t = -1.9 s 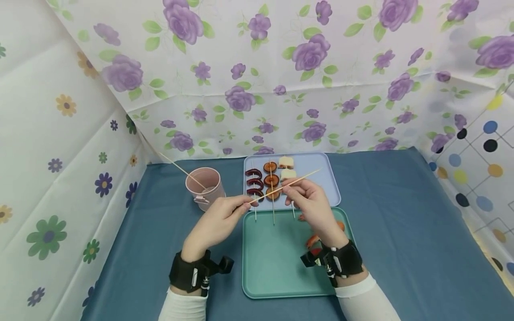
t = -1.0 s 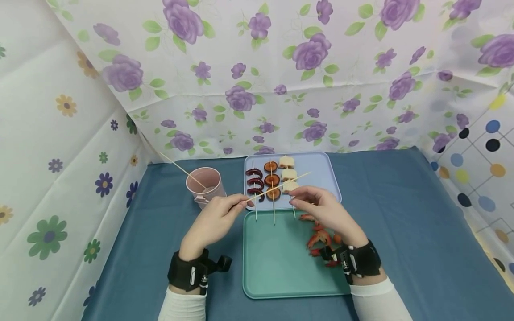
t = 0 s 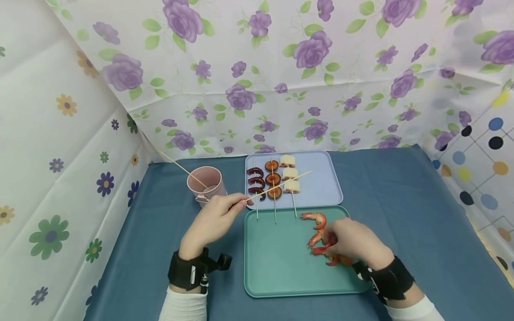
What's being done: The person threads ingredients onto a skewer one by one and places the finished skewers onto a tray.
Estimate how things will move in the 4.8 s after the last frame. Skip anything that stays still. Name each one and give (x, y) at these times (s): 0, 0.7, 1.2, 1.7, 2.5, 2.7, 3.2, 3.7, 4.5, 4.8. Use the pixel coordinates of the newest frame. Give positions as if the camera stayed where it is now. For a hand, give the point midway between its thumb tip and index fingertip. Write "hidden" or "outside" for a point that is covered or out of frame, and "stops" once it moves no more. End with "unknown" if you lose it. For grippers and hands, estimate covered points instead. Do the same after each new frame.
wooden skewer: (278, 185) (277, 186) (274, 185) (274, 183) (282, 187) (283, 188) (285, 189) (287, 188) (297, 191) (299, 192)
red-tailed shrimp: (324, 251) (322, 251) (321, 250) (318, 208) (320, 178) (321, 178) (319, 180) (318, 181) (281, 202) (280, 206)
left hand: (247, 201) (247, 202) (243, 201) (242, 200) (248, 204) (249, 204) (251, 204) (254, 201) (266, 211) (265, 213)
right hand: (321, 248) (320, 252) (318, 249) (312, 208) (320, 177) (319, 176) (318, 177) (313, 182) (279, 206) (276, 209)

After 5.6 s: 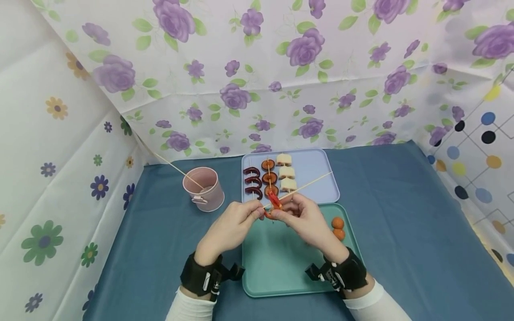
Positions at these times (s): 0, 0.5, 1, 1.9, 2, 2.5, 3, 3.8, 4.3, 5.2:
wooden skewer: (296, 191) (284, 181) (282, 179) (283, 180) (283, 180) (282, 180) (280, 179) (285, 187) stops
red-tailed shrimp: (275, 206) (267, 201) (264, 199) (265, 200) (265, 200) (264, 199) (263, 199) (265, 205) stops
orange shrimp: (318, 235) (318, 235) (318, 235) (316, 235) (315, 234) (313, 223) (320, 185) (324, 170) (323, 171) (319, 172)
left hand: (261, 212) (252, 208) (249, 206) unknown
right hand: (272, 207) (290, 201) (308, 225) (308, 236) (306, 236) (302, 222) (313, 178) (325, 167) (325, 167) (320, 173)

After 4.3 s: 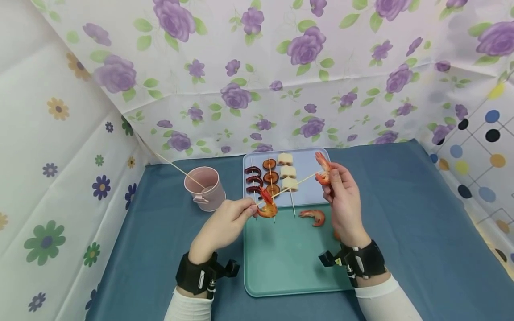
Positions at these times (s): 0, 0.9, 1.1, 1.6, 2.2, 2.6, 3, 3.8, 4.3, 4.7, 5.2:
orange shrimp: (324, 170) (320, 172) (319, 173) (296, 185) (292, 190) (292, 190) (293, 190) (288, 190) (284, 187) stops
right hand: (326, 167) (322, 172) (319, 173) (298, 188) (290, 195) (290, 195) (291, 195) (303, 187) (311, 189) (313, 199) (310, 212)

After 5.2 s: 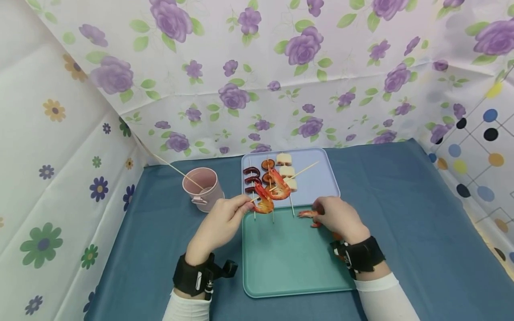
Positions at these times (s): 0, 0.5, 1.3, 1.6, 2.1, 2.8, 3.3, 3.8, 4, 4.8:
wooden skewer: (284, 182) (285, 181) (284, 181) (286, 184) (287, 186) (288, 187) (288, 190) (289, 191) (290, 191) (285, 178)
red-tailed shrimp: (264, 202) (265, 201) (264, 201) (266, 204) (268, 204) (268, 205) (268, 206) (269, 206) (269, 207) (278, 194)
orange shrimp: (280, 187) (280, 186) (280, 186) (282, 189) (284, 190) (285, 191) (286, 192) (286, 193) (288, 194) (288, 174)
orange shrimp: (311, 215) (310, 218) (318, 174) (325, 169) (323, 171) (317, 177) (310, 181) (312, 181) (313, 182) (306, 157)
left hand: (250, 208) (250, 208) (250, 208) (252, 210) (253, 210) (253, 211) (254, 212) (254, 211) (256, 211) (267, 200)
right hand: (309, 212) (307, 219) (315, 173) (323, 169) (321, 170) (315, 177) (307, 184) (307, 186) (308, 187) (323, 168)

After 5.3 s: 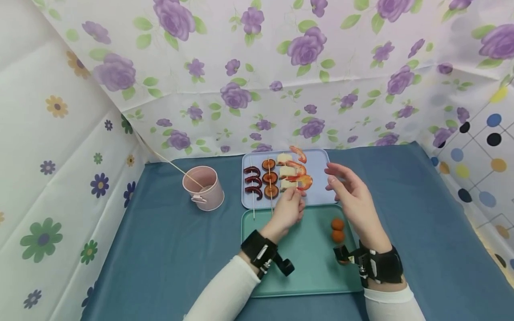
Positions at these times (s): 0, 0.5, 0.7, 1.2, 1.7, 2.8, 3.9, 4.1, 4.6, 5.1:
wooden skewer: (298, 177) (306, 182) (308, 185) (306, 186) (301, 185) stops
red-tailed shrimp: (303, 182) (311, 184) (313, 187) stops
orange shrimp: (298, 168) (306, 174) stops
orange shrimp: (300, 154) (306, 163) stops
left hand: (299, 193) (310, 194) (313, 196) (308, 200) (307, 199) (177, 176) (184, 177) stops
right hand: (324, 171) (320, 175) (322, 175) (321, 178) (322, 178) (309, 184) (226, 177) (211, 167) (179, 162) (176, 169)

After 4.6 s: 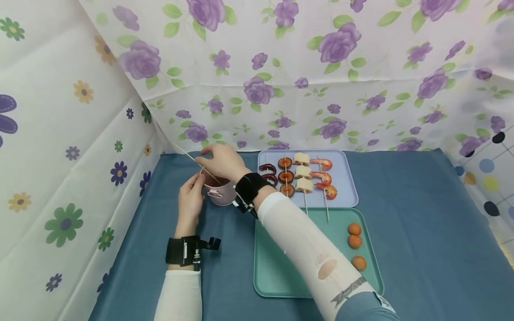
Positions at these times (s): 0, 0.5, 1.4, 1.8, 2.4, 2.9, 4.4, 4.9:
wooden skewer: (198, 163) (194, 161) (237, 157) (263, 176) (314, 190) (310, 191) (308, 189) (308, 187)
left hand: (201, 171) (203, 173) (199, 171) (197, 165) (276, 202) (274, 207) stops
right hand: (197, 156) (194, 163) (240, 139) (283, 162) (311, 188) (318, 190) (345, 223) (343, 226)

